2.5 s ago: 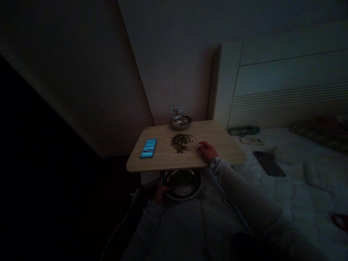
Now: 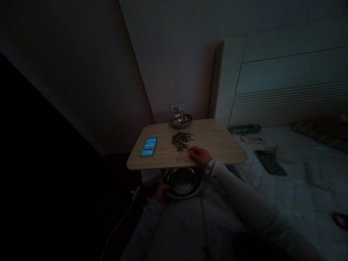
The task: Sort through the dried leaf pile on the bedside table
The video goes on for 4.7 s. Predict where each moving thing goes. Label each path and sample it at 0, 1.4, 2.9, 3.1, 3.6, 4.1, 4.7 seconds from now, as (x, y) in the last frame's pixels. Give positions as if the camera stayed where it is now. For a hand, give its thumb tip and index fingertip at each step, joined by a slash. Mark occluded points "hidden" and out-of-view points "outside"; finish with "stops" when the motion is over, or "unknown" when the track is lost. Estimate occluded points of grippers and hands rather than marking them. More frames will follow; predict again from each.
clear plastic scraper: (185, 154) (186, 145) (184, 146) (184, 146) (184, 147) (184, 146) (179, 155)
right hand: (189, 154)/(186, 152) (190, 145)/(187, 143) (188, 146)/(186, 145) (188, 146)/(186, 144) (187, 146)/(184, 144) (188, 146)/(186, 144) (182, 155)/(183, 154)

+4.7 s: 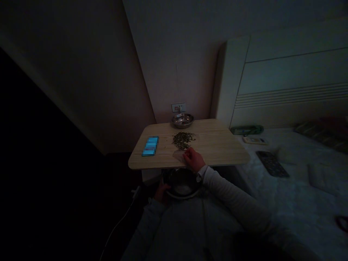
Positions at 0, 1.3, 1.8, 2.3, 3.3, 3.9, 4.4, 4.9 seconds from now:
clear plastic scraper: (180, 155) (196, 152) (199, 151) (202, 149) (203, 153) (196, 143) (195, 137) (183, 145)
left hand: (171, 186)/(170, 172) (171, 186)/(170, 174) (170, 187)/(170, 174) (170, 187)/(170, 176) (166, 187)/(166, 174) (164, 187)/(163, 172) (166, 185)/(165, 171) (167, 185)/(167, 172)
right hand: (183, 155)/(184, 154) (199, 153)/(201, 153) (202, 153)/(204, 152) (206, 150)/(207, 149) (209, 155)/(207, 155) (202, 144)/(201, 145) (199, 138)/(199, 138) (186, 144)/(185, 143)

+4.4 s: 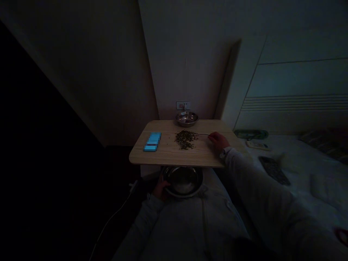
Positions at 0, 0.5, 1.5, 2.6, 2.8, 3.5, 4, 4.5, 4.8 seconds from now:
clear plastic scraper: (203, 136) (190, 143) (185, 151) (184, 152) (183, 153) (187, 154) (187, 145) (183, 147) (180, 151)
right hand: (208, 138)/(208, 138) (194, 143)/(192, 142) (190, 151)/(187, 150) (189, 152)/(186, 150) (188, 153)/(185, 152) (193, 153)/(192, 152) (191, 147)/(190, 146) (188, 148)/(185, 146) (188, 152)/(183, 151)

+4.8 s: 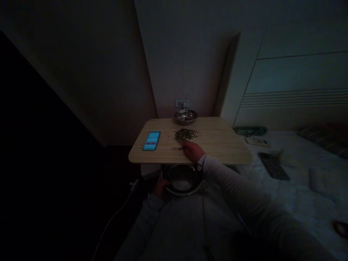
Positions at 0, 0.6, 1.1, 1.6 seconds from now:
clear plastic scraper: (177, 149) (184, 148) (194, 150) (184, 153)
right hand: (185, 150)/(180, 148) (191, 149)/(187, 146) (200, 152)/(198, 148) (190, 155)/(187, 151)

